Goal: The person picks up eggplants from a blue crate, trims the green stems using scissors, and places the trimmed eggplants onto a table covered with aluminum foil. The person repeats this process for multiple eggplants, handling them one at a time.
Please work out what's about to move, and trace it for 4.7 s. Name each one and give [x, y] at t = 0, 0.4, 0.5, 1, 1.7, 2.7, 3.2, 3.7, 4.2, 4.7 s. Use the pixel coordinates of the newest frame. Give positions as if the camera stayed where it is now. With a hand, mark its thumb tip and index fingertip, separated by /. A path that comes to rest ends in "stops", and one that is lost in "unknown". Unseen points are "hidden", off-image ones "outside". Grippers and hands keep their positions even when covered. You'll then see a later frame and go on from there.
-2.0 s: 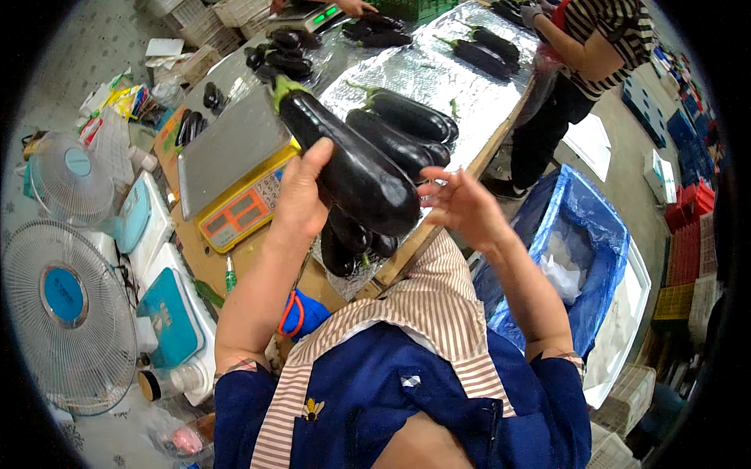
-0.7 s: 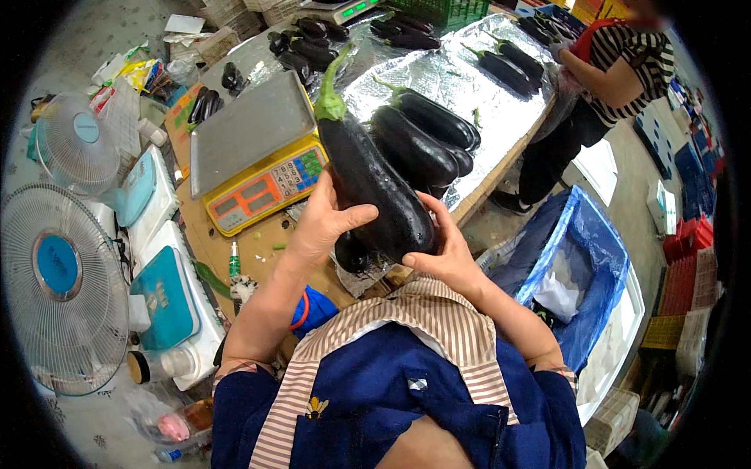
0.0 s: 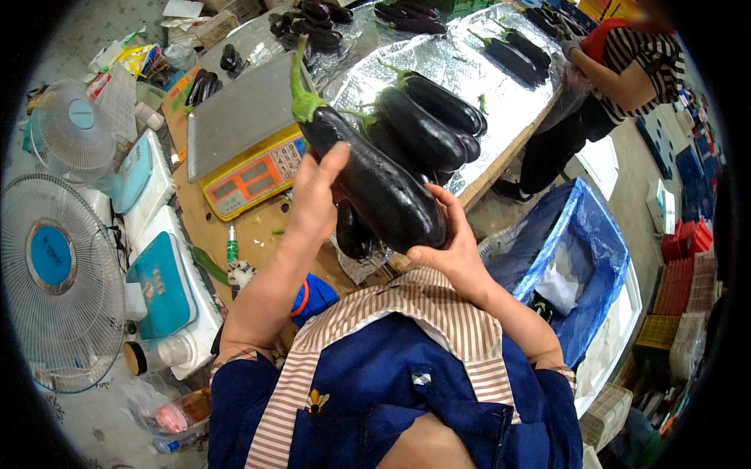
large purple eggplant: [373, 182] [362, 186] [361, 183] [352, 186] [340, 183] [326, 181] [314, 185] [332, 190] [353, 177] [343, 182]
left hand: [339, 145]/[348, 137] [314, 139]/[334, 138] [309, 136]/[333, 137] [297, 136]/[341, 136] [283, 146]/[325, 118] [292, 162]/[319, 151] [271, 165]/[302, 150] [323, 192]/[331, 159] [372, 208]/[341, 150] [308, 175]/[365, 150]
right hand: [410, 252]/[427, 187] [445, 207]/[400, 198] [431, 221]/[403, 193] [414, 227]/[400, 183] [401, 261]/[395, 184] [383, 248]/[388, 183] [398, 236]/[395, 248] [397, 224]/[385, 185] [387, 245]/[388, 181] [399, 227]/[367, 209]

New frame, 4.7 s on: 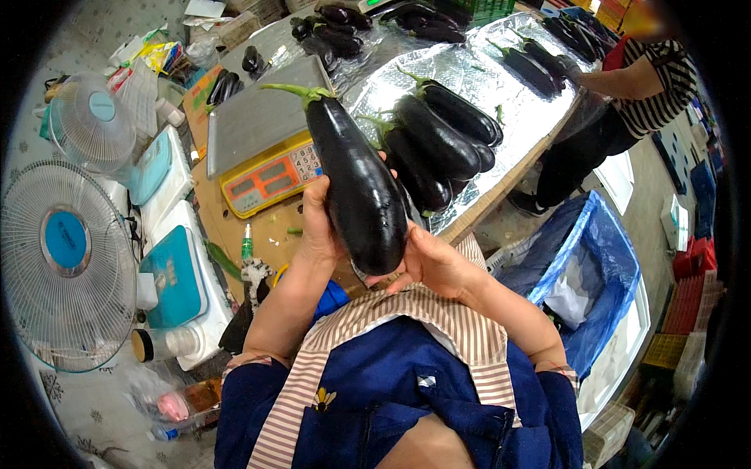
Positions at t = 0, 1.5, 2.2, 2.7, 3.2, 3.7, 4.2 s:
large purple eggplant: [358, 185] [364, 197] [365, 198] [362, 202] [362, 202] [433, 181] [435, 190]
orange and yellow handled scissors: [283, 274] [283, 274] [283, 274] [283, 274] [283, 274] [311, 270] [308, 268]
left hand: [324, 177]/[380, 155] [345, 185]/[341, 150] [319, 177]/[328, 164] [305, 183]/[320, 161] [347, 184]/[339, 166] [310, 284]/[303, 267] [303, 282]/[293, 261]
right hand: [410, 231]/[380, 213] [396, 276]/[413, 208] [413, 245]/[430, 197] [416, 244]/[432, 199] [382, 256]/[378, 178] [470, 154]/[415, 149] [457, 175]/[418, 174]

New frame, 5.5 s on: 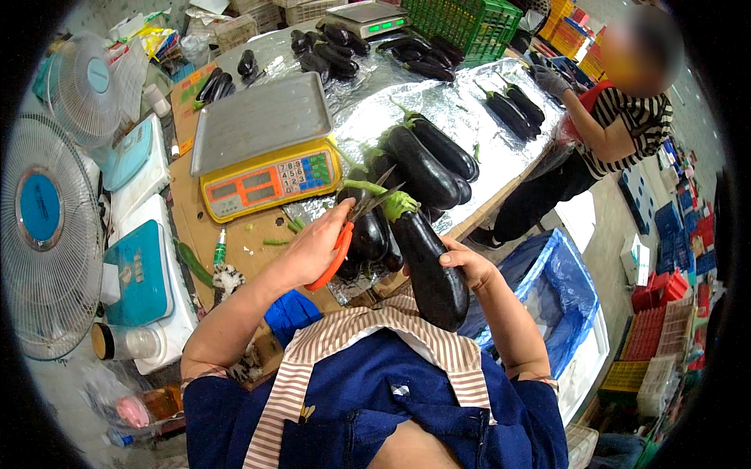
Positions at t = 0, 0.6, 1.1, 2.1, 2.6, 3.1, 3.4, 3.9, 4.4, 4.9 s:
large purple eggplant: [428, 264] [430, 264] [435, 265] [444, 265] [435, 260] [412, 264] [454, 250] [456, 211] [436, 186] [376, 96]
orange and yellow handled scissors: [347, 225] [351, 226] [364, 224] [357, 231] [364, 233] [366, 224] [323, 235] [278, 278] stops
left hand: [340, 237]/[348, 200] [342, 241]/[351, 223] [362, 242]/[374, 226] [357, 240]/[354, 227] [373, 250]/[368, 231] [370, 238]/[365, 225] [334, 246]/[332, 223] [278, 274]/[270, 252] [406, 217]/[412, 210] [349, 102]/[369, 123]
right hand: [441, 260]/[407, 243] [432, 260]/[409, 239] [436, 263]/[417, 236] [447, 267]/[424, 243] [429, 279]/[438, 235] [420, 292]/[423, 248] [454, 266]/[447, 225] [478, 182]/[444, 184] [462, 164]/[423, 160] [498, 177]/[509, 173]

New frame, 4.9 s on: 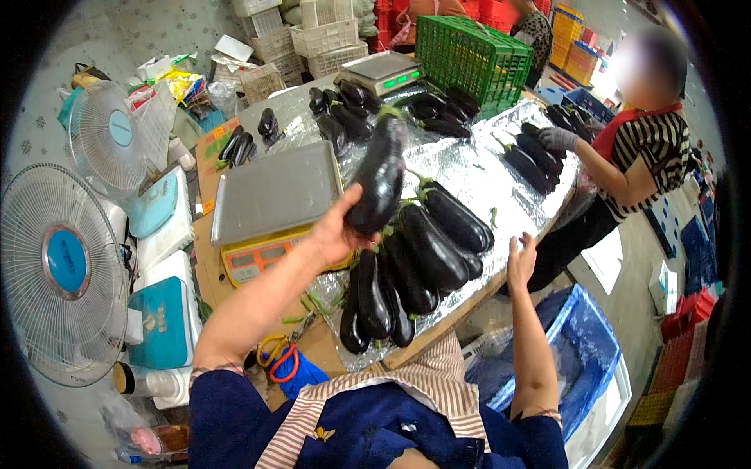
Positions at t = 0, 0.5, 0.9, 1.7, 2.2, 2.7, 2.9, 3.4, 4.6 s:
large purple eggplant: [379, 176] [300, 120] [312, 106] [332, 100] hidden hidden hidden hidden hidden
white packing paper sheet: [554, 385] [554, 385] [554, 385] [554, 385] [554, 385] [543, 380] [543, 380] [552, 390] [543, 404]
left hand: [352, 184]/[375, 203] [302, 111]/[300, 131] [313, 110]/[306, 114] [338, 131]/[339, 129] [300, 274]/[306, 271] [354, 331]/[361, 328] [358, 339]/[365, 336] [357, 343]/[362, 339] [359, 349]/[366, 345]
right hand: [513, 239]/[525, 233] [497, 256]/[513, 245] [502, 262]/[512, 248] [509, 260]/[521, 252] [478, 357]/[478, 355] [527, 388]/[547, 368] [524, 388]/[541, 366] [524, 396]/[535, 381] [534, 377]/[543, 365]

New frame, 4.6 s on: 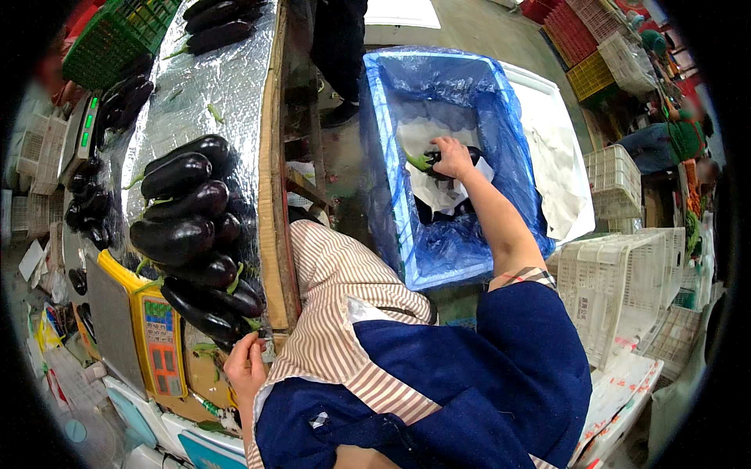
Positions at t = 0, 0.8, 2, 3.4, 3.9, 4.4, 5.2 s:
large purple eggplant: [451, 158] [442, 106] [194, 295] [206, 291] [209, 293] [208, 296] [191, 314]
left hand: [254, 345]/[254, 336] [256, 333]/[257, 326] [222, 364]/[170, 322] [189, 340]/[229, 318] [197, 337]/[238, 314] [205, 356]/[247, 312] [243, 346]/[184, 353]
right hand: [438, 161]/[433, 143] [481, 95]/[464, 91] [204, 238]/[188, 263] [201, 254]/[199, 249] [206, 317]/[195, 244] [207, 320]/[191, 238] [203, 316]/[189, 282]

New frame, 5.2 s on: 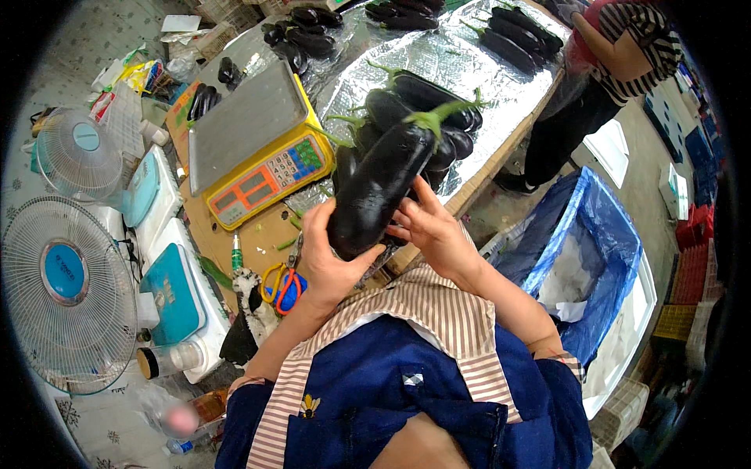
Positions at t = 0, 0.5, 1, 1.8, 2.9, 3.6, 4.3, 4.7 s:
orange and yellow handled scissors: [286, 274] [286, 274] [286, 274] [286, 274] [286, 274] [296, 267] [268, 277] [293, 262]
large purple eggplant: [381, 188] [398, 202] [407, 197] [441, 215] [416, 198] [402, 223] [399, 221] [384, 232]
left hand: [378, 250]/[332, 202] [389, 267]/[351, 206] [392, 270]/[362, 214] [418, 287]/[387, 214] [325, 273]/[315, 249] [289, 289]/[275, 262] [273, 293]/[283, 273] [286, 276]/[283, 241]
right hand: [410, 200]/[401, 169] [415, 203]/[400, 183] [418, 215]/[405, 174] [475, 239]/[435, 163] [440, 193]/[406, 168] [395, 251]/[399, 194] [394, 249]/[398, 194] [388, 260]/[381, 207]

